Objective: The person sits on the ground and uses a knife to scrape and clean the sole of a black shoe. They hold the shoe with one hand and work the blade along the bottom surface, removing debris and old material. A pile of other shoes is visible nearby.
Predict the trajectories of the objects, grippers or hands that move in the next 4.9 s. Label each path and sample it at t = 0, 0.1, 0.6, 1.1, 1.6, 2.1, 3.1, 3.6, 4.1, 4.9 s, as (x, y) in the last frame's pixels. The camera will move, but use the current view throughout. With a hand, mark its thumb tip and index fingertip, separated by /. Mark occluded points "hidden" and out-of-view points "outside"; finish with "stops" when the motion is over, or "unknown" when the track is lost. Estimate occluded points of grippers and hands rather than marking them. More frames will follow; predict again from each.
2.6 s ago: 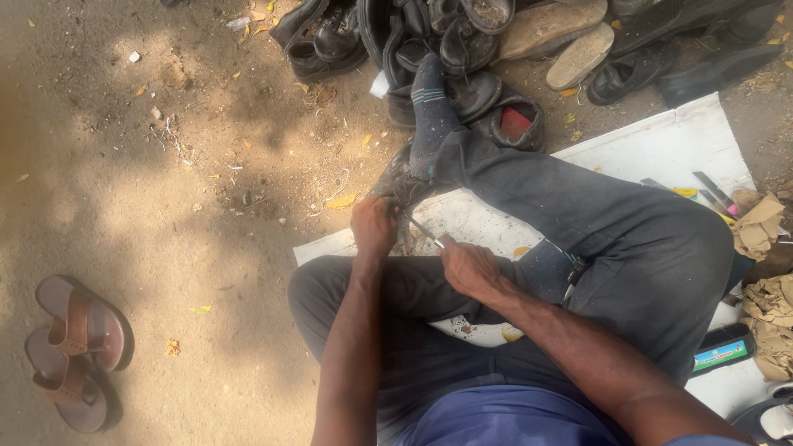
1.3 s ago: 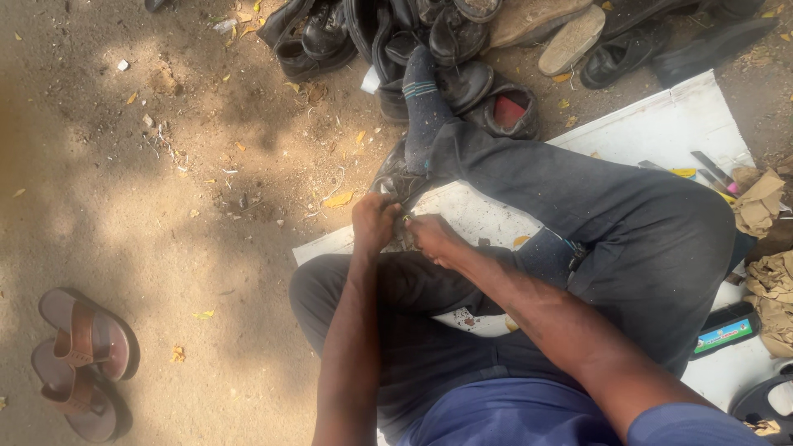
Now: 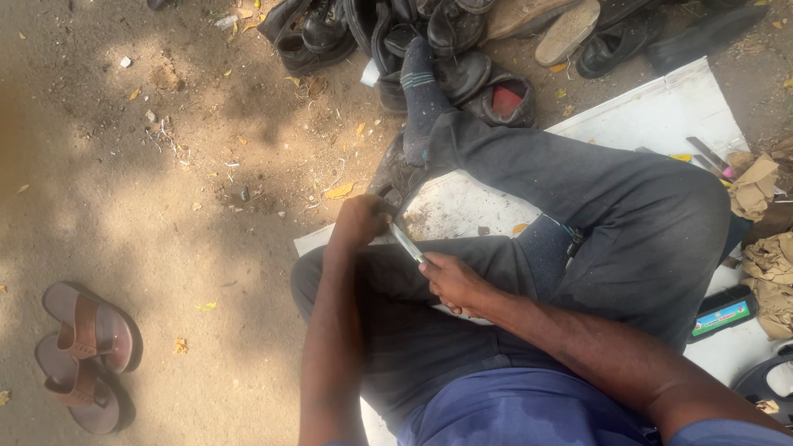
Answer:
knife with steel blade: (414, 250) (428, 249) (450, 225) (469, 208) (471, 204) (475, 207) (434, 221) (426, 241) (441, 237) (425, 199)
black shoe with black rubber sole: (396, 186) (390, 183) (404, 186) (376, 163) (381, 166) (383, 168) (387, 173) (393, 169) (396, 176) (379, 202)
left hand: (388, 217)/(392, 211) (377, 217)/(383, 218) (400, 233)/(396, 229) (435, 184)/(436, 180) (428, 189)/(422, 187) (445, 188)/(441, 179) (409, 183)/(410, 182) (392, 170)/(397, 171) (409, 206)/(412, 200) (406, 175)/(407, 175)
right hand: (424, 264)/(415, 262) (438, 264)/(431, 269) (457, 241)/(449, 236) (474, 229)/(468, 218) (475, 215)/(478, 217) (483, 222)/(482, 228) (434, 224)/(434, 227) (426, 252)/(426, 267) (447, 248)/(444, 259) (429, 209)/(435, 216)

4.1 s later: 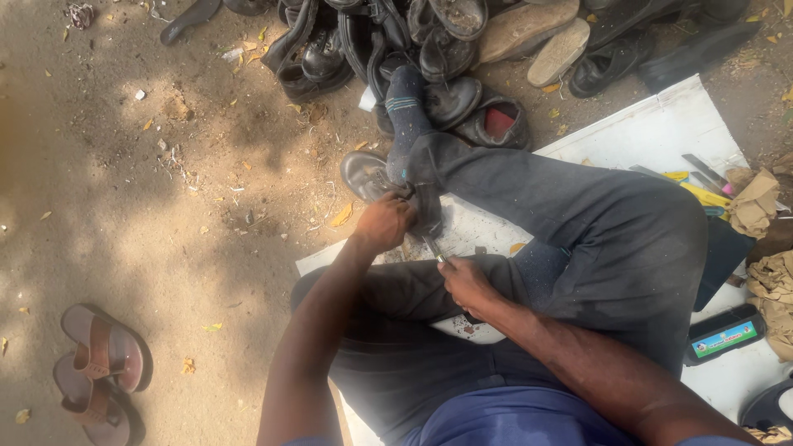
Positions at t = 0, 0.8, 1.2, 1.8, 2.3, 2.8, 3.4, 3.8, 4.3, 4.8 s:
knife with steel blade: (436, 251) (420, 214) (411, 227) (439, 233) (438, 221) (425, 201) (419, 256) (417, 259) (416, 264) (448, 236)
black shoe with black rubber sole: (392, 192) (375, 218) (369, 223) (377, 216) (390, 206) (393, 203) (395, 203) (392, 204) (390, 208) (414, 204)
left hand: (405, 221)/(408, 215) (402, 191)/(403, 191) (386, 190)/(388, 183) (390, 214)/(392, 214) (399, 192)/(398, 190) (405, 184)/(398, 188) (383, 174)/(386, 174) (411, 212)/(374, 192) (404, 230)/(389, 242) (432, 208)/(430, 216)
right hand: (441, 263)/(439, 274) (424, 224)/(430, 231) (412, 234)/(415, 236) (445, 246)/(452, 252) (443, 231)/(449, 235) (428, 207)/(433, 213) (423, 263)/(428, 266) (425, 268)/(434, 277) (423, 274)/(430, 275) (447, 240)/(452, 244)

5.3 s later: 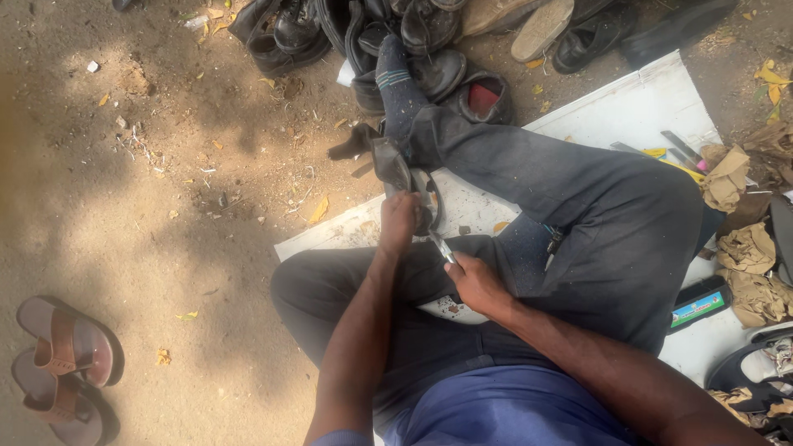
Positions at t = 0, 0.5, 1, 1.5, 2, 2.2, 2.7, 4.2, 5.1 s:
knife with steel blade: (446, 251) (429, 233) (411, 245) (423, 217) (376, 157) (397, 184) (403, 202) hidden (426, 219)
black leather shoe upper: hidden hidden (363, 189) (345, 191) (322, 183) (318, 184) (325, 187) (359, 126) (600, 266)
white insole: hidden hidden (399, 194) (399, 194) (399, 194) (399, 194) (399, 194) (399, 194) (387, 175)
left hand: (415, 195)/(418, 208) (403, 188)/(397, 204) (354, 210)/(359, 218) (372, 161)/(354, 160) (365, 156)/(366, 166) (365, 158)/(364, 169) (363, 160)/(362, 172) (437, 141)/(433, 128) (396, 190)/(390, 173)
right hand: (449, 261)/(450, 264) (423, 243)/(424, 253) (415, 259)/(420, 266) (431, 239)/(430, 217) (384, 172)/(382, 153) (406, 201)/(404, 183) (415, 215)/(412, 202) (432, 233)/(430, 223) (427, 229)/(433, 234)

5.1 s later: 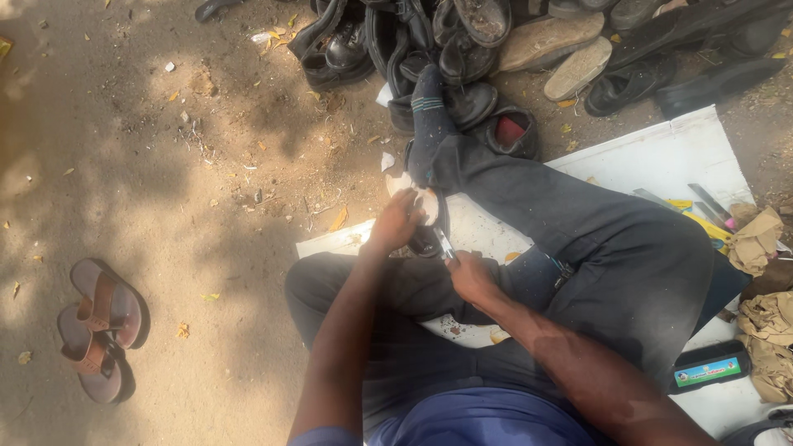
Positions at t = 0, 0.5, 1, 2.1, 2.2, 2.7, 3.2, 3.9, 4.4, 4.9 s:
knife with steel blade: (446, 247) (458, 232) (431, 239) (485, 221) (491, 198) (486, 187) (479, 212) (465, 222) (479, 255) (470, 254)
black shoe with black rubber sole: (425, 221) (425, 221) (425, 221) (409, 232) (408, 261) hidden hidden hidden hidden hidden
black leather shoe upper: (604, 318) (737, 425) stops
white insole: (415, 198) (410, 196) outside hidden hidden hidden hidden hidden hidden hidden
dusty black shoe: hidden hidden hidden hidden hidden hidden hidden (381, 170) (380, 200) (372, 197)
left hand: (422, 214)/(418, 197) (411, 216)/(418, 204) (685, 317)/(697, 258) (394, 216)/(390, 225) (396, 244)/(398, 252) outside outside (427, 182)/(400, 156) (362, 220)/(364, 203) (368, 210)/(369, 209)
right hand: (446, 256)/(451, 262) (467, 239)/(460, 247) (438, 253)/(443, 255) (499, 237)/(497, 231) (504, 219)/(501, 207) (493, 202)/(491, 192) (485, 220)/(483, 213) (474, 234)/(472, 222) (490, 267)/(486, 257) (483, 267)/(479, 252)

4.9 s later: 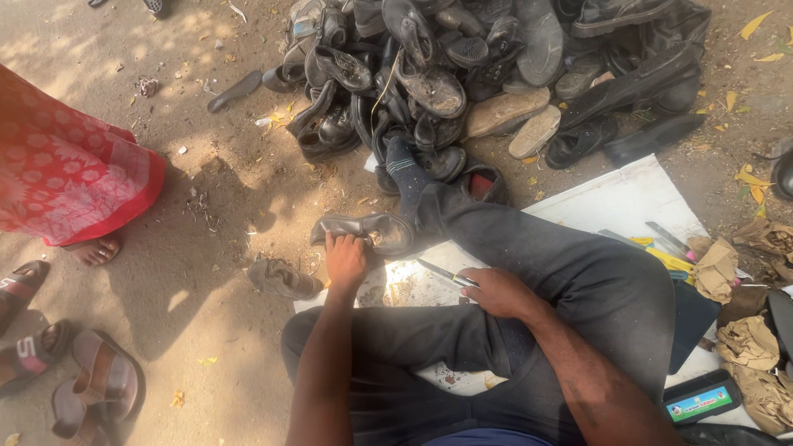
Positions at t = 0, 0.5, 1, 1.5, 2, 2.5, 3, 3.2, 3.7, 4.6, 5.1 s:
knife with steel blade: (452, 278) (443, 274) (444, 263) (415, 252) (412, 252) (423, 256) (424, 261) (415, 259) (418, 277) (425, 272) (428, 281)
dusty black shoe: (363, 234) (367, 263) (383, 257) (379, 262) (379, 262) (384, 260) (384, 257) (386, 256) (386, 254) (395, 253) (400, 253)
left hand: (360, 246)/(361, 245) (389, 263)/(384, 261) (407, 250)/(399, 251) (404, 256)/(401, 255) (403, 257)/(398, 258) (403, 250)/(395, 255) (401, 246)/(399, 245) (401, 245)/(399, 246) (396, 243)/(395, 245) (412, 256)/(411, 255) (411, 257)/(416, 251)
right hand: (464, 288)/(461, 276) (452, 288)/(448, 271) (454, 276)/(460, 273) (423, 260)/(426, 253) (423, 262)/(428, 257) (429, 268)/(433, 265) (431, 268)/(434, 282) (421, 267)/(425, 277) (417, 282)/(421, 292) (429, 277)/(431, 289) (434, 290)/(438, 303)

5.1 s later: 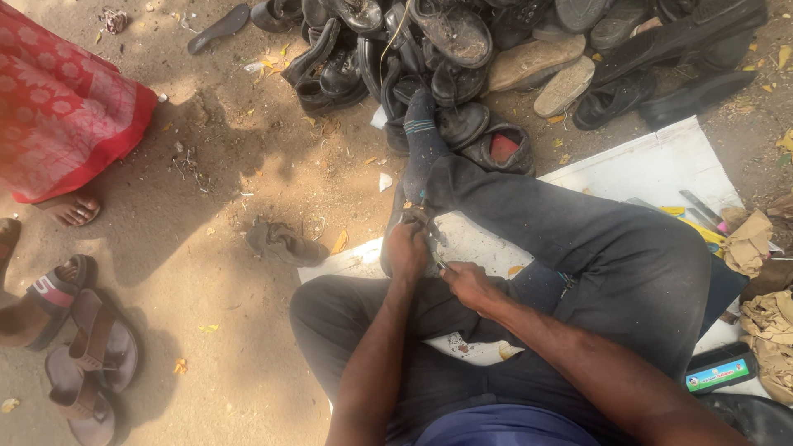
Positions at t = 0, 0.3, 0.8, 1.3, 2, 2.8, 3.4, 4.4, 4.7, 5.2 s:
knife with steel blade: (437, 260) (439, 282) (434, 282) (441, 273) (477, 271) (479, 298) (466, 296) (453, 236) (459, 251) (447, 262)
dusty black shoe: (408, 230) (413, 229) (413, 225) (412, 233) (441, 216) (454, 219) (458, 218) (395, 242) (390, 244) (396, 241)
left hand: (420, 235)/(425, 228) (419, 225)/(417, 227) (417, 222)/(421, 218) (413, 260)/(407, 262) (459, 227)/(457, 228) (450, 224)/(455, 221) (462, 224)/(465, 227) (433, 212)/(429, 212) (424, 213)/(425, 215) (401, 211)/(404, 206)
right hand: (444, 269)/(447, 283) (440, 286)/(443, 293) (442, 293)/(448, 302) (444, 285)/(452, 290) (477, 290)/(483, 290) (476, 316)/(484, 315) (463, 318)/(460, 313) (458, 245)/(461, 246) (462, 262)/(467, 263) (452, 275)/(456, 274)

